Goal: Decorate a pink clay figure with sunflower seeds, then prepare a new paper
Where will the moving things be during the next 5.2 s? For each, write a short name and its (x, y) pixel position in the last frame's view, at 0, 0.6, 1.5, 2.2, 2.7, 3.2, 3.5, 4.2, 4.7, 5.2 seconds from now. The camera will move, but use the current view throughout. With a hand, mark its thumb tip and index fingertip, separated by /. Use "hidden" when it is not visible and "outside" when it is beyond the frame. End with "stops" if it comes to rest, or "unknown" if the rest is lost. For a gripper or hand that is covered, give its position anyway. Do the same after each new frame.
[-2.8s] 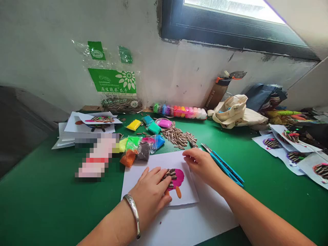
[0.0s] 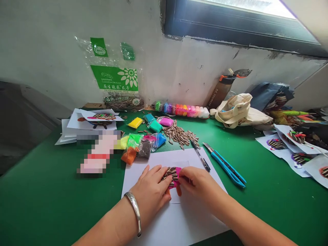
striped sunflower seed: hidden hidden hidden hidden (183, 171) (175, 181) stops
right hand: (183, 179)/(182, 190) (180, 179)/(181, 191) (182, 147)/(180, 149) (193, 165)/(192, 169) (189, 172)/(187, 175) (180, 182)/(176, 188) (180, 180)/(178, 188) (179, 182)/(179, 191) (182, 185)/(180, 191) (180, 182)/(179, 191)

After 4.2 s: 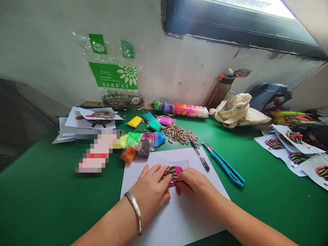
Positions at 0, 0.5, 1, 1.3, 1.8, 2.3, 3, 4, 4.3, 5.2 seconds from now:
right hand: (179, 182)/(178, 190) (181, 184)/(179, 190) (180, 182)/(179, 190) (178, 182)/(179, 190) (180, 178)/(179, 189) (181, 168)/(182, 177) (171, 137)/(172, 140) (183, 167)/(179, 169) (183, 169)/(178, 171) (179, 166)/(176, 172)

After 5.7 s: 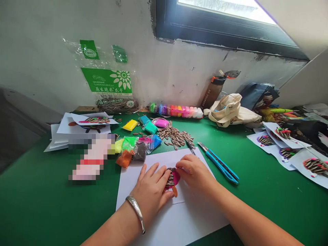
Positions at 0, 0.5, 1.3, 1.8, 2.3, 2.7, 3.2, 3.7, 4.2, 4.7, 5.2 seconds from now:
right hand: (178, 169)/(175, 171) (179, 167)/(176, 172) (178, 148)/(177, 150) (179, 173)/(177, 176) (179, 171)/(177, 177) (177, 171)/(175, 176) (179, 171)/(179, 177) (184, 162)/(182, 165) (171, 143)/(171, 147) (174, 147)/(170, 150) (179, 171)/(177, 176)

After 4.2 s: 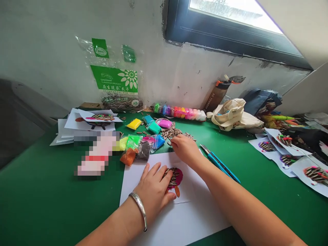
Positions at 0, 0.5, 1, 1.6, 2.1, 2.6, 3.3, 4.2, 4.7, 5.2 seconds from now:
right hand: (174, 143)/(174, 148) (177, 148)/(173, 150) (183, 172)/(180, 176) (185, 179)/(179, 187) (184, 178)/(178, 180) (182, 178)/(176, 182) (183, 176)/(181, 180) (187, 151)/(184, 153) (184, 146)/(181, 149) (185, 176)/(185, 182)

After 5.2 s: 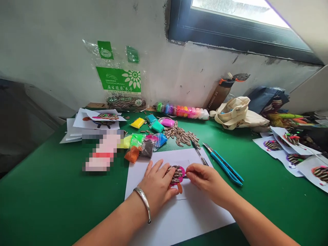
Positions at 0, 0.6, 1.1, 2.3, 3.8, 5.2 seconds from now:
left hand: (175, 191)/(176, 171) (175, 190)/(176, 170) (174, 187)/(175, 169) (172, 188)/(175, 170) (176, 196)/(179, 178) (165, 174)/(169, 168)
right hand: (187, 173)/(187, 178) (188, 179)/(180, 181) (188, 177)/(183, 181) (187, 178)/(186, 181) (186, 178)/(185, 184) (188, 170)/(181, 171)

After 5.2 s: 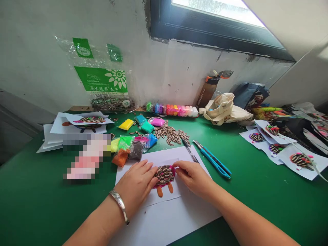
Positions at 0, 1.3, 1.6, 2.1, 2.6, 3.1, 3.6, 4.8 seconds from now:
left hand: (154, 176)/(159, 169) (157, 194)/(161, 167) (159, 197)/(160, 168) (158, 196)/(160, 168) (158, 194)/(159, 168) (160, 194)/(161, 167) (163, 195)/(165, 168) (167, 192)/(166, 169)
right hand: (178, 170)/(172, 171) (178, 166)/(177, 171) (167, 143)/(164, 146) (161, 140)/(159, 142) (171, 140)/(167, 141) (175, 161)/(172, 162) (176, 165)/(173, 169) (176, 166)/(171, 171)

